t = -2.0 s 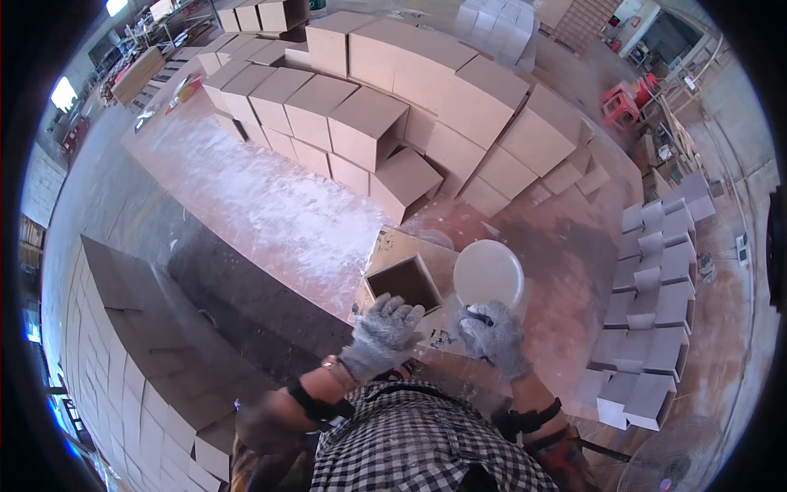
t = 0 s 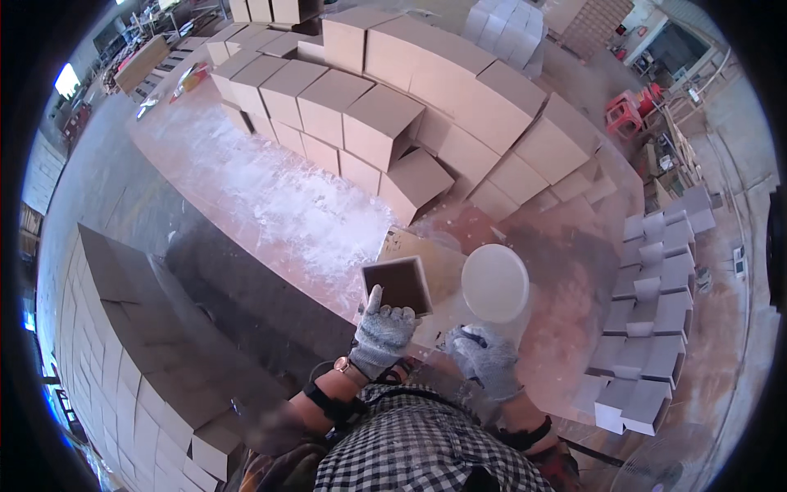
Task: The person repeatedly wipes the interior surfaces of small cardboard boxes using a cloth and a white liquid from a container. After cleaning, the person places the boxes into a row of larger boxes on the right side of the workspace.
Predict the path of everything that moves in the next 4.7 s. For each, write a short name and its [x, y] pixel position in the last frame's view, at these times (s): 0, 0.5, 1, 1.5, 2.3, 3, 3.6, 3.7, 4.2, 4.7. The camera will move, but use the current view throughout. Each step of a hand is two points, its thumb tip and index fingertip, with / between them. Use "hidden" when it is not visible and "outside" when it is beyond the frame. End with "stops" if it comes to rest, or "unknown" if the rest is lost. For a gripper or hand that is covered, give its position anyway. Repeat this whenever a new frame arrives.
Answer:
small open brown box: [397, 287] [418, 279] [421, 279] [422, 277] [416, 277] [414, 292] [414, 312] [413, 308] [414, 293] [413, 291]
small white cloth: [465, 335] [477, 269] [422, 327] [433, 308] hidden hidden [458, 299] [446, 312] [453, 267] [459, 285]
left hand: [415, 322]/[411, 312] [405, 313]/[407, 289] [401, 314]/[403, 296] [403, 314]/[406, 297] [414, 319]/[417, 303] [399, 319]/[401, 308] [413, 282]/[418, 283] [410, 277]/[415, 278] [414, 263]/[420, 265] [387, 289]/[390, 279]
right hand: [456, 342]/[460, 337] [474, 277]/[479, 272] [422, 325]/[428, 321] [435, 303]/[441, 302] [488, 345]/[491, 338] [529, 336]/[514, 316] [455, 318]/[456, 310] [444, 333]/[442, 322] [450, 285]/[454, 277] [454, 294]/[462, 285]

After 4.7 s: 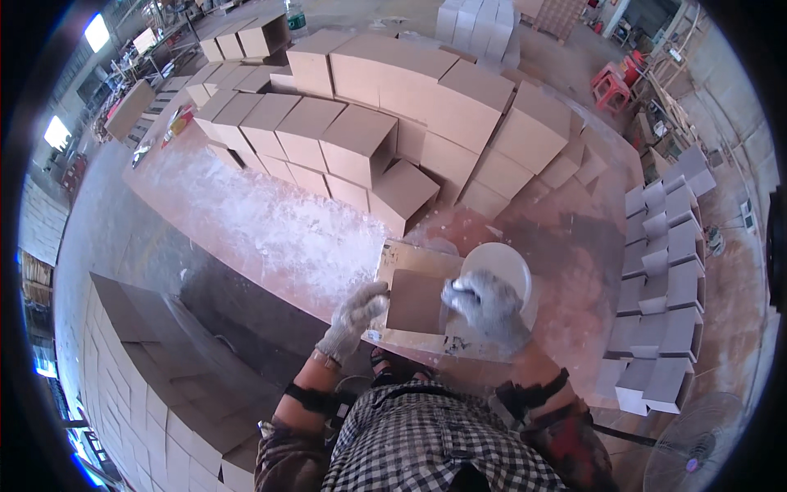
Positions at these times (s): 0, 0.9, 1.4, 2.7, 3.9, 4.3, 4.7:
small white cloth: [456, 290] hidden hidden [429, 323] hidden [390, 329] [387, 325]
left hand: [389, 303]/[392, 292] [412, 336]/[411, 323] [416, 335]/[410, 318] [417, 332]/[409, 316] [414, 332]/[408, 320] [417, 340]/[416, 326] [417, 334]/[414, 320]
right hand: [453, 300]/[459, 290] [442, 319]/[445, 314] [426, 285]/[430, 284] [438, 322]/[434, 312] [411, 323]/[403, 316] [401, 332]/[396, 327] [400, 326]/[396, 320]

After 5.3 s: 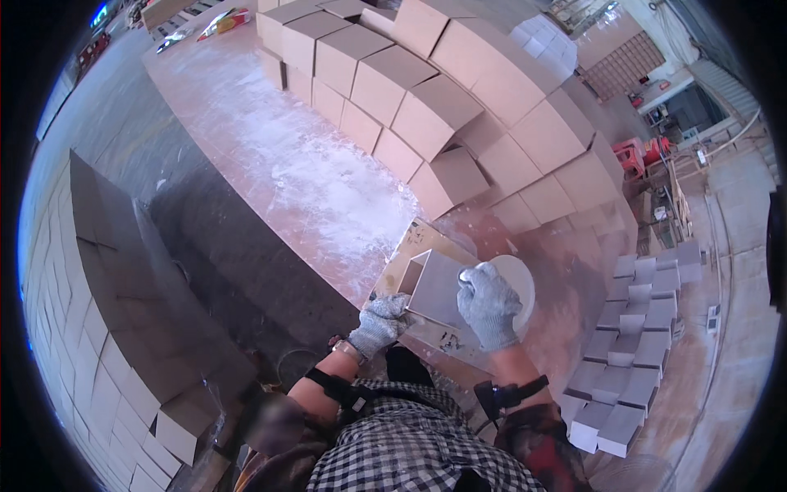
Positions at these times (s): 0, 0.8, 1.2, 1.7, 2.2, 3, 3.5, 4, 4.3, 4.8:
small open brown box: [437, 288] [436, 288] [435, 288] [434, 287] [431, 281] [432, 294] [424, 317] [429, 305] [434, 302] [444, 309]
small white cloth: [466, 277] [424, 340] hidden hidden hidden [485, 299] [489, 315] [503, 324] [512, 329] [477, 333]
left hand: [419, 321]/[415, 304] [413, 320]/[410, 303] [414, 321]/[411, 304] [405, 317]/[408, 303] [404, 315]/[406, 305] [398, 324]/[407, 309] [382, 345]/[404, 332] [393, 331]/[406, 317] [398, 331]/[413, 319] [433, 320]/[436, 312]
right hand: [463, 296]/[463, 287] [439, 340]/[438, 332] [463, 302]/[465, 291] [455, 286]/[457, 276] [431, 290]/[433, 275] [481, 319]/[483, 310] [484, 329]/[490, 316] [481, 366]/[498, 343] [508, 350]/[522, 334] [484, 347]/[491, 333]

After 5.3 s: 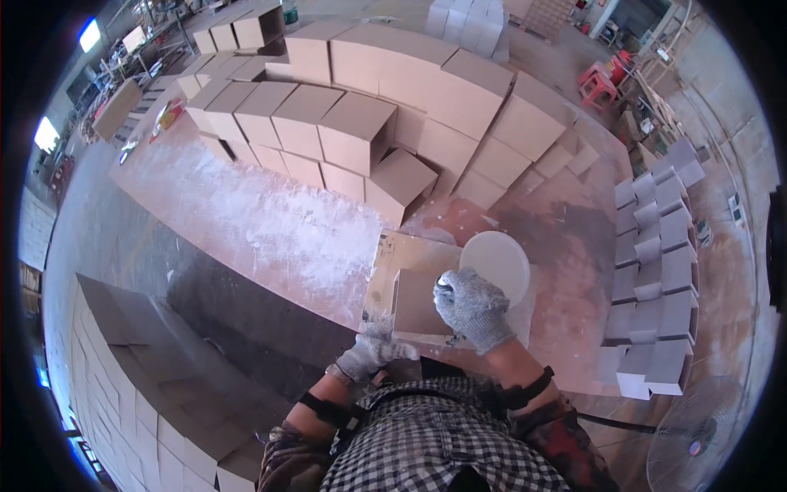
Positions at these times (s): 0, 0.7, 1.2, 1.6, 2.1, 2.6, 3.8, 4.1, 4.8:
small open brown box: [422, 303] [421, 299] [425, 300] [435, 299] [438, 300] [424, 301] [431, 298] stops
small white cloth: [441, 284] hidden hidden hidden [421, 266] hidden [455, 270] [450, 272] [439, 277]
left hand: [416, 333]/[416, 315] [419, 336]/[417, 319] [423, 335]/[421, 320] [429, 335]/[424, 321] [432, 335]/[429, 319] [428, 337]/[424, 319] stops
right hand: [447, 296]/[451, 287] [439, 316]/[443, 312] [432, 281]/[436, 277] [423, 282]/[427, 275] [423, 271]/[428, 264] [419, 287]/[427, 280] [455, 282]/[459, 276] [427, 334]/[433, 330] [438, 275]/[442, 269]

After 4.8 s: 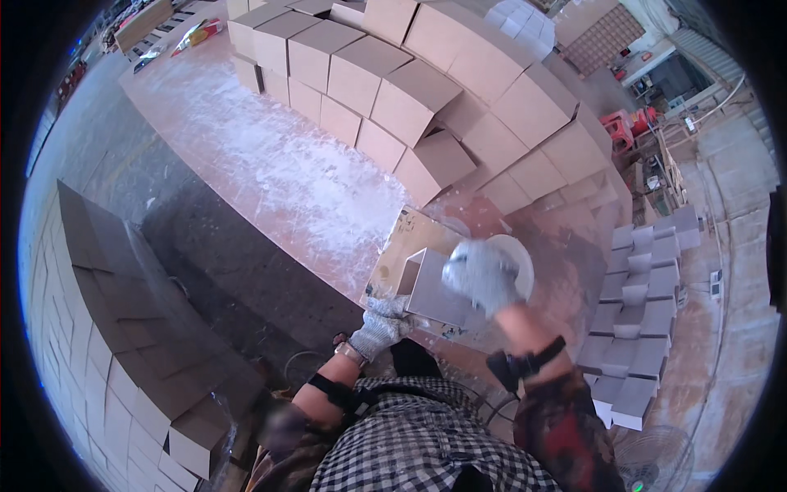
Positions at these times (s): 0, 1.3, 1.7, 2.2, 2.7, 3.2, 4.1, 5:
small open brown box: [435, 287] [437, 288] [436, 288] [439, 286] [432, 287] [419, 281] [430, 274] [431, 322]
small white cloth: [453, 267] hidden [447, 250] [447, 324] hidden hidden hidden [470, 310]
left hand: [421, 326]/[421, 306] [411, 322]/[412, 305] [412, 322]/[412, 307] [415, 321]/[412, 305] [407, 317]/[408, 303] [385, 321]/[397, 306] [383, 324]/[402, 312] [425, 304]/[434, 302]
right hand: [453, 264]/[457, 259] [462, 304]/[468, 303] [447, 260]/[454, 257] [446, 328]/[451, 325] [456, 322]/[461, 316] [504, 348]/[521, 341] [507, 344]/[525, 340] [468, 315]/[475, 310]

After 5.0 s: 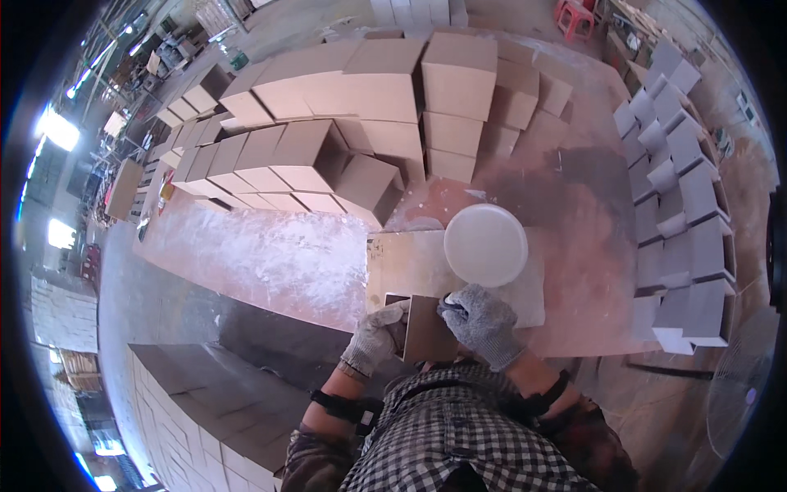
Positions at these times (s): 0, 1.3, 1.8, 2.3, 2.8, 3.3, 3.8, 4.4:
small open brown box: [424, 327] [401, 297] [401, 298] [400, 299] [403, 294] stops
small white cloth: [448, 304] hidden [426, 238] hidden hidden hidden [406, 236] [414, 214]
left hand: [407, 315]/[423, 307] [381, 318]/[391, 299] [382, 319]/[394, 300] [381, 322]/[394, 303] [390, 319]/[399, 299] [397, 321]/[402, 291] [399, 315]/[405, 289] [393, 313]/[403, 293]
right hand: [447, 309]/[453, 301] [427, 288]/[431, 285] [424, 253]/[430, 252] [415, 261]/[422, 261] [398, 294]/[404, 290] [397, 291]/[402, 286] [406, 252]/[410, 247] [412, 227]/[421, 222]

